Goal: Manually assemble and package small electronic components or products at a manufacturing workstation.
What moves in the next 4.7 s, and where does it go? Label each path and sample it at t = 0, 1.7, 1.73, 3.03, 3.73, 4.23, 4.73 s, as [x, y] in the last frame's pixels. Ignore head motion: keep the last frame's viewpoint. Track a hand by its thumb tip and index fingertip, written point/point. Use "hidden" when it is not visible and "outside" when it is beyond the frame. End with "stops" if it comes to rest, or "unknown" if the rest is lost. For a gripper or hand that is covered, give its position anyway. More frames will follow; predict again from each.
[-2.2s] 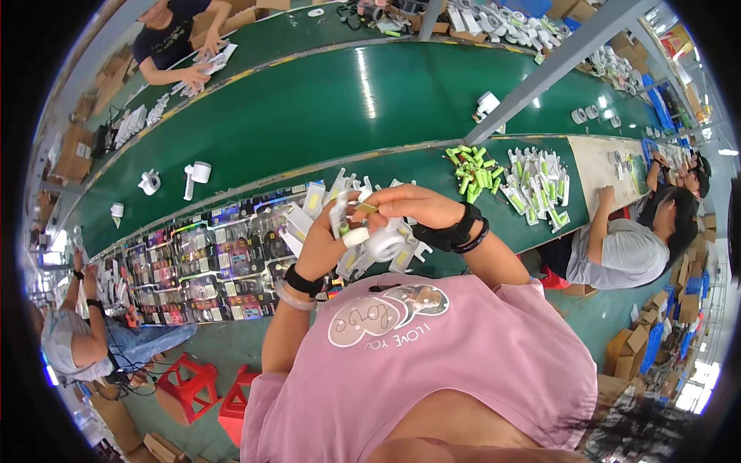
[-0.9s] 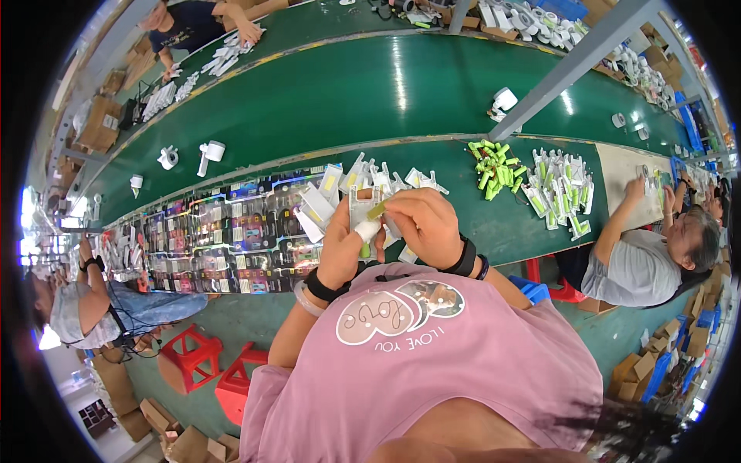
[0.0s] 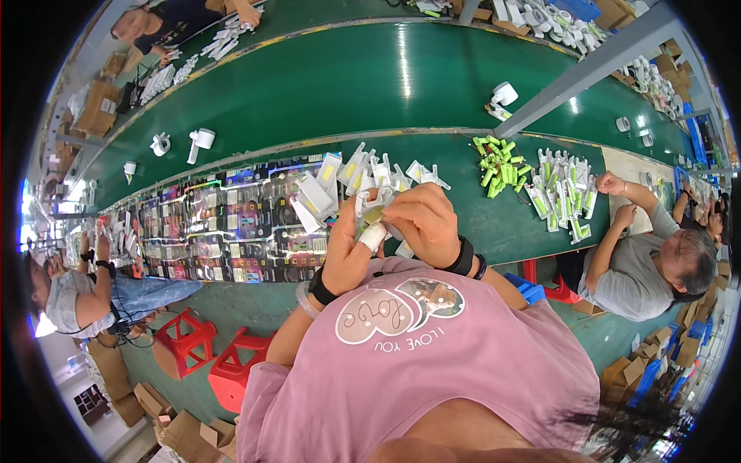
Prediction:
white flashlight assembly with green battery: [374, 218] [353, 223] [346, 222] [251, 109] stops
white flashlight assembly with green battery: [501, 101] [501, 101] [501, 101] [483, 116] [370, 124] [346, 189] [374, 239]
left hand: [376, 226]/[374, 190] [345, 227]/[344, 208] [333, 221]/[332, 204] [246, 146]/[247, 138] [348, 199]/[319, 161] [344, 216]/[360, 201] [355, 204]/[386, 203]
right hand: [390, 217]/[390, 211] [389, 210]/[391, 200] [390, 208]/[390, 199] [474, 104]/[481, 87] [388, 118]/[384, 98] [378, 157]/[375, 127] [394, 230]/[381, 235]

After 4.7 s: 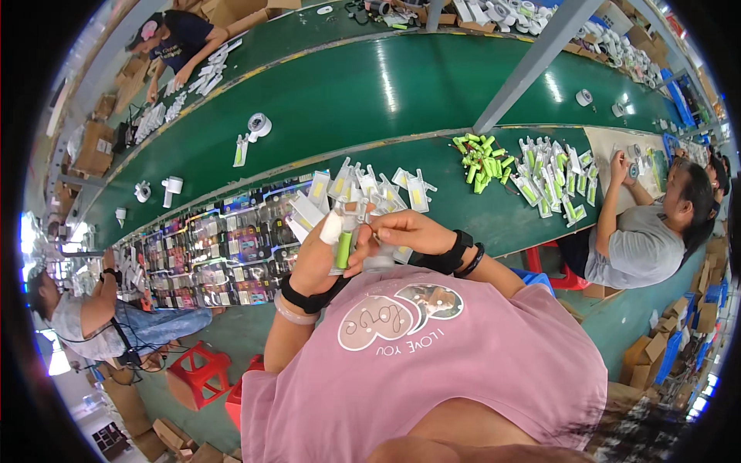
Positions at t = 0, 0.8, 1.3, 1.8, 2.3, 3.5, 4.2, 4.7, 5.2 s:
white flashlight assembly with green battery: [353, 237] [330, 236] [329, 232] [330, 228] [328, 220] [228, 210] [265, 123] [237, 123] [237, 123]
left hand: [338, 213]/[369, 210] [340, 222]/[348, 207] [351, 243]/[344, 208] [355, 242]/[348, 208] [352, 234]/[350, 203] [263, 222]/[259, 212] [260, 134]/[264, 134] [247, 209]/[248, 199] [288, 230]/[291, 222]
right hand: [380, 234]/[369, 241] [367, 211]/[361, 202] [367, 233]/[360, 225] [368, 233]/[360, 225] [366, 228]/[361, 221] [370, 216]/[361, 210] [400, 149]/[396, 135] [457, 115]/[468, 103] [463, 120]/[463, 110]

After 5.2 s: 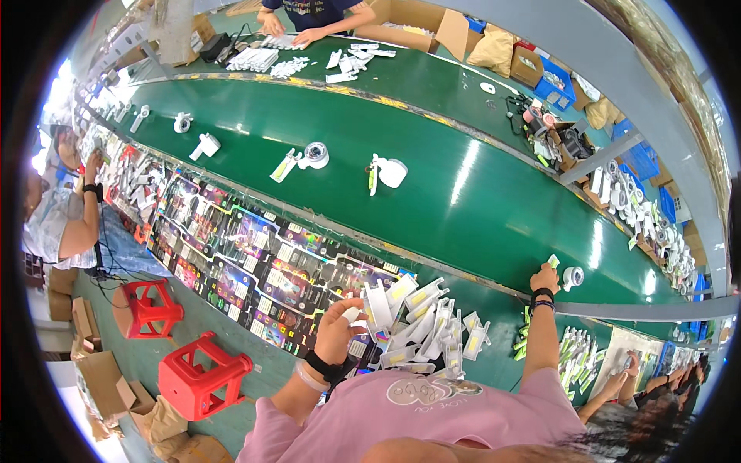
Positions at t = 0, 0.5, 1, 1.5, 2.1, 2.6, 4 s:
white flashlight assembly with green battery: [563, 271] [550, 265] [451, 304] [420, 382] [406, 388] [406, 383] [416, 396]
left hand: [353, 311]/[359, 303] [361, 311]/[370, 304] [404, 339]/[427, 312] [398, 380]/[424, 352] [393, 381]/[404, 354] [398, 359]/[410, 340] [413, 396]/[426, 361]
right hand: [537, 276]/[543, 267] [550, 259]/[552, 257] [488, 301]/[483, 293] [423, 349]/[409, 335] [420, 390]/[405, 381] [431, 361]/[428, 353] [421, 385]/[425, 387]

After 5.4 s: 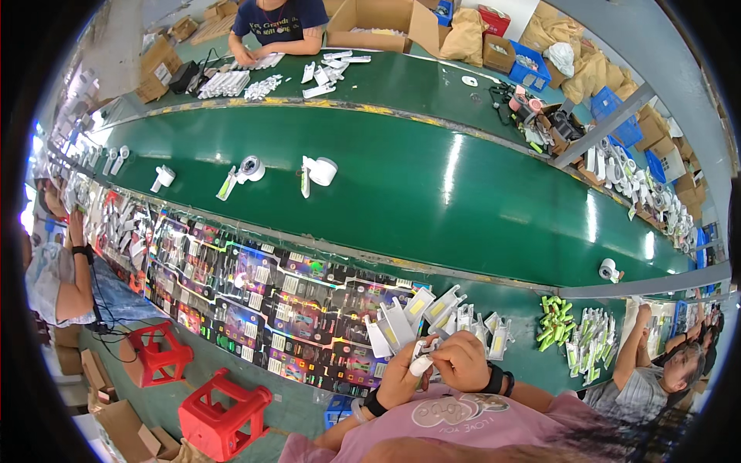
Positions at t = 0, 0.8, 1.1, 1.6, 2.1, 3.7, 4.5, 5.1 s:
white flashlight assembly with green battery: [425, 351] [427, 356] [425, 356] [426, 355] [425, 357] [436, 391] [427, 391] [437, 403]
left hand: [428, 358]/[433, 338] [426, 356]/[436, 340] [424, 358]/[434, 339] [425, 359]/[435, 339] [426, 361]/[436, 342] [438, 399]/[441, 369] [431, 398]/[434, 375] [443, 425]/[444, 381]
right hand: [432, 359]/[435, 355] [433, 361]/[438, 359] [432, 362]/[436, 361] [432, 365]/[436, 362] [430, 367]/[433, 362] [441, 397]/[445, 397] [435, 400]/[437, 399] [440, 418]/[443, 416]

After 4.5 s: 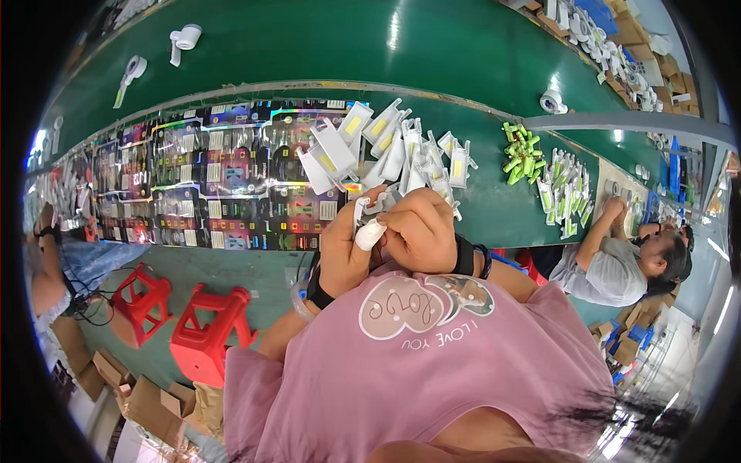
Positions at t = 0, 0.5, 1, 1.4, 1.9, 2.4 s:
white flashlight assembly with green battery: [370, 213] [385, 227] [385, 229] [393, 227] [396, 243] [397, 235]
left hand: [377, 222]/[377, 193] [399, 258]/[390, 198] [404, 262]/[392, 197] [393, 239]/[395, 212] [408, 253]/[397, 221] [400, 244]/[397, 217]
right hand: [384, 226]/[383, 219] [394, 250]/[394, 241] [392, 248]/[410, 237] [409, 238]/[415, 209] [401, 270]/[380, 226] [399, 259]/[378, 219]

